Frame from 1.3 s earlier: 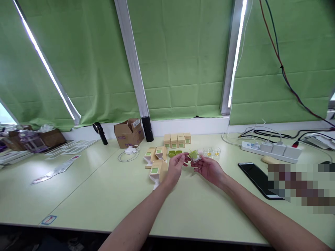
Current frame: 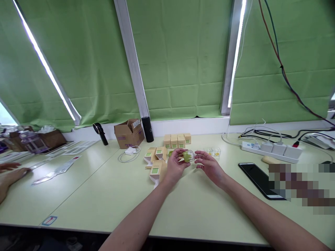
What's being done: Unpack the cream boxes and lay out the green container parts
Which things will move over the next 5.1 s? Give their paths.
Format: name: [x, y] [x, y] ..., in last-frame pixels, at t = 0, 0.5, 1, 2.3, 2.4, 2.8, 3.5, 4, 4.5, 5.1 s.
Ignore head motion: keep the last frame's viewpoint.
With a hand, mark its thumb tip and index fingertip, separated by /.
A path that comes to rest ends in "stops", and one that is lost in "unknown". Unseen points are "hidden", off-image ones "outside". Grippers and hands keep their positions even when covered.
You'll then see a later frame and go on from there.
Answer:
green container lid: [187, 158] [190, 160] [191, 160] [183, 154] [181, 153] [178, 155] [178, 155] [179, 154] [180, 155] [186, 162]
clear plastic container: [191, 156] [195, 160] [196, 160] [193, 159] [193, 159] [197, 152] [221, 156] stops
white cylindrical insert: hidden hidden hidden [187, 154] [185, 154] [182, 153] [183, 153] [183, 154] [185, 155] [190, 161]
left hand: [192, 164]/[185, 153] [192, 166]/[192, 155] [193, 164]/[193, 155] [178, 152]/[179, 153] [176, 151]/[176, 152] [175, 154]/[175, 155] [176, 154]/[176, 155] [177, 154]/[177, 156] [181, 156]/[179, 156] [185, 160]/[183, 162]
right hand: [198, 159]/[197, 153] [193, 169]/[193, 154] [193, 167]/[196, 154] [195, 166]/[197, 153] [196, 165]/[197, 153] [200, 158]/[199, 150] [227, 158]/[222, 157] [227, 160]/[223, 159] [205, 154]/[204, 146] [195, 165]/[185, 159]

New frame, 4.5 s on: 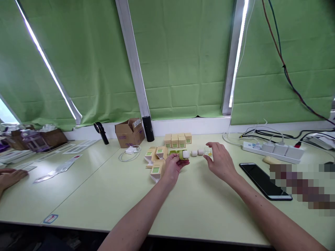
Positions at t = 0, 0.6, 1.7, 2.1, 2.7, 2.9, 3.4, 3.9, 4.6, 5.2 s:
green container lid: [181, 155] [187, 161] [195, 157] [194, 158] [192, 158] [191, 158] [190, 158] [191, 158] [190, 155] [186, 152]
white cylindrical insert: [186, 154] [191, 161] [196, 158] [198, 157] [197, 158] [196, 159] [194, 159] [196, 158] [202, 151] [210, 147]
left hand: [182, 155]/[179, 156] [186, 160]/[184, 161] [180, 150]/[183, 161] [184, 152]/[182, 156] [194, 160]/[192, 153] [193, 159]/[192, 152] [192, 160]/[193, 154] [195, 165]/[194, 153] [190, 159]/[188, 151] [186, 156]/[183, 148]
right hand: [206, 154]/[206, 145] [196, 164]/[186, 158] [198, 154]/[197, 156] [196, 156]/[197, 154] [198, 162]/[194, 155] [198, 161]/[192, 155] [197, 163]/[189, 156] [198, 162]/[192, 154] [206, 149]/[200, 150] [206, 149]/[207, 142]

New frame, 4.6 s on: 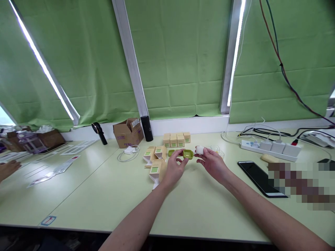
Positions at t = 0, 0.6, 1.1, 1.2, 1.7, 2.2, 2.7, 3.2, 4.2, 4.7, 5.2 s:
white cylindrical insert: [199, 150] [208, 146] [201, 152] [200, 153] [199, 155] [200, 156] [200, 155] hidden hidden hidden hidden
left hand: [188, 158]/[186, 150] [184, 155]/[181, 148] [184, 156]/[182, 148] [185, 156]/[182, 148] [185, 156]/[182, 148] [185, 157]/[183, 148] [186, 158]/[183, 148] [187, 154]/[187, 151] [187, 154]/[190, 167] [188, 157]/[187, 150] [187, 157]/[188, 156]
right hand: [203, 148]/[198, 149] [204, 148]/[205, 141] [206, 156]/[200, 151] [207, 157]/[200, 153] [206, 158]/[200, 156] [207, 159]/[201, 153] [202, 157]/[201, 149] [191, 163]/[192, 150] stops

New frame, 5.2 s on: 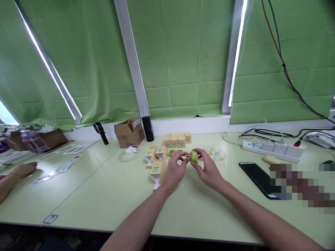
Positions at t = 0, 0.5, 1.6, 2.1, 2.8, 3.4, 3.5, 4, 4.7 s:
left hand: [189, 157]/[189, 156] [189, 159]/[190, 157] [188, 160]/[187, 162] [189, 161]/[188, 152] [191, 163]/[190, 151] stops
right hand: [193, 162]/[193, 152] [194, 162]/[192, 153] [192, 164]/[190, 155] [195, 158]/[192, 149] [195, 162]/[195, 150] [196, 163]/[192, 155] [197, 162]/[192, 156] [199, 160]/[194, 161] [198, 159]/[196, 163]

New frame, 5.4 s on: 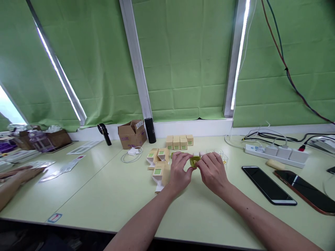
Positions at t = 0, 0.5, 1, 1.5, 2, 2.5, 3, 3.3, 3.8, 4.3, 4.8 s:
green container lid: [194, 162] [187, 155] [180, 151] [178, 151] [178, 150] [179, 150] [178, 150] [177, 148] [184, 160] stops
small yellow ring: [197, 163] [195, 164] [194, 160] [190, 159] stops
left hand: [192, 165]/[194, 157] [187, 160]/[185, 152] [181, 155]/[175, 148] [179, 154]/[175, 148] [178, 152]/[176, 151] [177, 152]/[178, 155] [175, 153]/[176, 153] [180, 152]/[178, 154] [183, 165]/[181, 169] stops
right hand: [201, 163]/[198, 167] [199, 163]/[197, 167] [198, 159]/[195, 162] [194, 160]/[192, 163] [194, 159]/[192, 159] [191, 179]/[193, 180] stops

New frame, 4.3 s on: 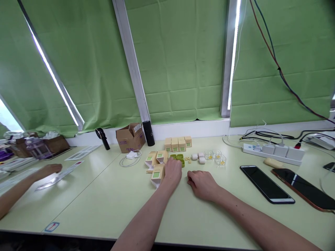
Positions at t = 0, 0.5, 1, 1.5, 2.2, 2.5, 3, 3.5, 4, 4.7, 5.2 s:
cream box with green label: [188, 142] [188, 142] [188, 142] [188, 142] [188, 142] [187, 142] [187, 142] [189, 143] [190, 172] stops
left hand: [181, 167]/[178, 171] [181, 166]/[178, 170] [181, 167]/[179, 169] [163, 152]/[168, 148] [150, 152]/[154, 151] [152, 152]/[156, 151] [156, 151]/[159, 150] [159, 152]/[163, 150] [181, 161]/[186, 152] [183, 171]/[186, 162] [181, 173]/[185, 162]
right hand: [192, 181]/[192, 183] [192, 180]/[192, 183] [192, 181]/[192, 183] [195, 172]/[192, 173] [194, 145]/[191, 141] [191, 144]/[189, 137] [190, 145]/[187, 139] [191, 143]/[191, 136] [195, 179]/[195, 162] [198, 178]/[198, 163] [202, 172]/[200, 163]

